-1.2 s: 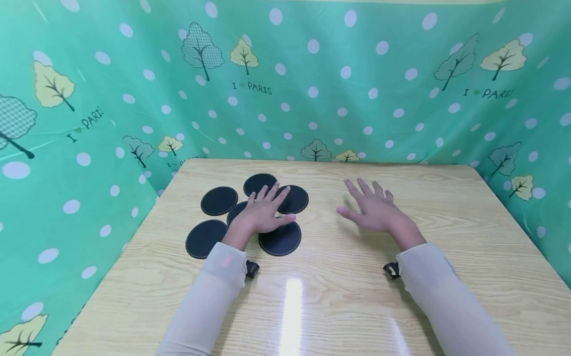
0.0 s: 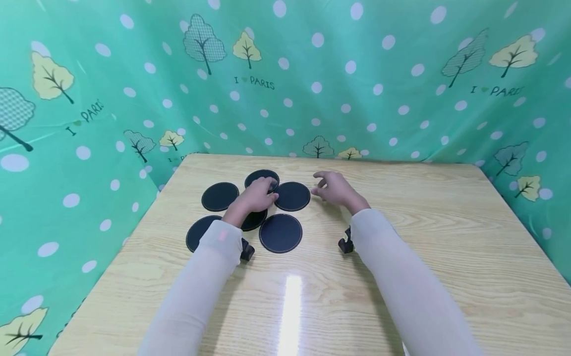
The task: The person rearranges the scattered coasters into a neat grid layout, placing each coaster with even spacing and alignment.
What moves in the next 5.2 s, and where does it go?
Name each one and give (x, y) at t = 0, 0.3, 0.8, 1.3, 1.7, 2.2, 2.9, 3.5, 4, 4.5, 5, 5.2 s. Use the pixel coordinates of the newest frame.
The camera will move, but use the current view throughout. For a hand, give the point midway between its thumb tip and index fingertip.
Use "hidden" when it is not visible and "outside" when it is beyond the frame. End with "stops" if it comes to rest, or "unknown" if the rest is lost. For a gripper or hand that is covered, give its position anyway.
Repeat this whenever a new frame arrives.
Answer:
round black coaster: (292, 196) (292, 196) (292, 196) (290, 195) (292, 192) (297, 187) (311, 186) (327, 184) (336, 185) stops
left hand: (273, 188) (271, 187) (270, 188) (269, 187) (272, 186) (277, 180) (291, 181) (306, 179) (317, 179) stops
right hand: (309, 183) (305, 185) (302, 187) (304, 186) (305, 187) (311, 181) (326, 179) (341, 178) (352, 180) stops

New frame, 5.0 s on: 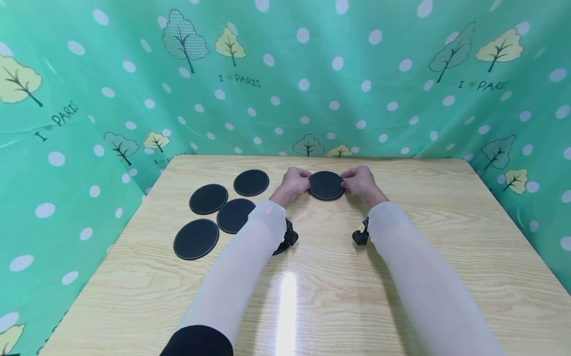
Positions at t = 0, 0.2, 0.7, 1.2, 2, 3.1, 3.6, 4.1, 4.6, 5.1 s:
round black coaster: (271, 236) (271, 236) (271, 236) (271, 236) (271, 236) (271, 236) (271, 235) (272, 235) (274, 232) (278, 226)
left hand: (307, 180) (307, 180) (306, 181) (306, 182) (293, 187) (252, 218) (246, 230) (248, 231) (252, 230) (256, 223)
right hand: (340, 180) (340, 180) (340, 183) (339, 182) (321, 187) (292, 219) (284, 224) (286, 224) (289, 226) (293, 219)

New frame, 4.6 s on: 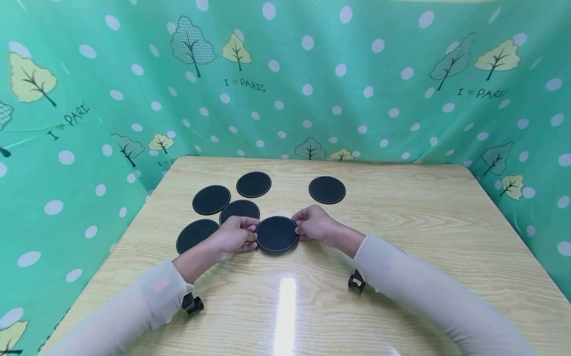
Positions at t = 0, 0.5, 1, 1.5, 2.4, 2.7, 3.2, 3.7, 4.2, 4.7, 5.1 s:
round black coaster: (277, 233) (280, 227) (292, 219) (304, 208) (335, 194) (348, 193) (358, 189) (364, 187) stops
left hand: (255, 231) (259, 224) (270, 213) (284, 203) (317, 188) (329, 186) (340, 182) (345, 180) stops
right hand: (291, 227) (295, 221) (306, 213) (319, 202) (351, 191) (363, 189) (374, 186) (380, 184) stops

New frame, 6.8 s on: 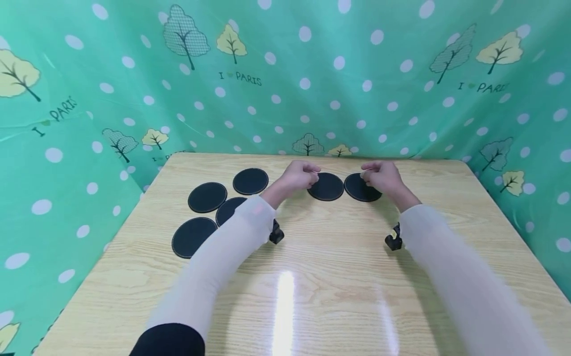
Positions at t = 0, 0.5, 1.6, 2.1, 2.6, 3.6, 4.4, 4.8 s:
round black coaster: (236, 215) (236, 215) (236, 215) (236, 214) (240, 213) (242, 209) (255, 199) (270, 195)
left hand: (316, 174) (289, 178) (223, 199) (212, 205) (215, 205) (221, 204) (233, 196) (249, 191)
right hand: (361, 171) (324, 175) (268, 193) (251, 202) (252, 201) (255, 205) (268, 193) (284, 189)

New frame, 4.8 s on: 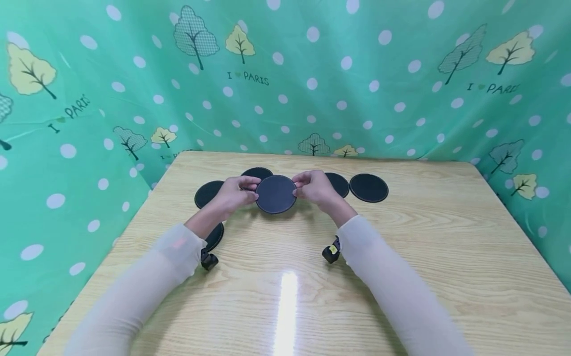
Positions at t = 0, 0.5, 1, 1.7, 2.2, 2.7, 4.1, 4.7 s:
round black coaster: (276, 194) (297, 189) (319, 185) (350, 185) (371, 184) (386, 184) (411, 187) (412, 190)
left hand: (255, 189) (277, 183) (300, 179) (330, 179) (352, 177) (367, 179) (391, 178) (393, 181)
right hand: (290, 188) (312, 184) (335, 180) (366, 181) (390, 179) (403, 182) (429, 186) (429, 189)

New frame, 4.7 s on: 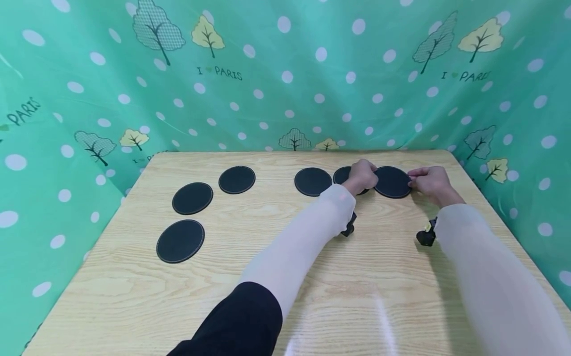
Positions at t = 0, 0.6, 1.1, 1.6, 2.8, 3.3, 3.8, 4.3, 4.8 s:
left hand: (374, 173) (374, 175) (376, 174) (365, 168) (274, 160) (233, 164) (214, 167) (218, 169) (222, 170)
right hand: (409, 179) (410, 181) (411, 180) (400, 171) (333, 168) (301, 171) (273, 177) (259, 180) (254, 177)

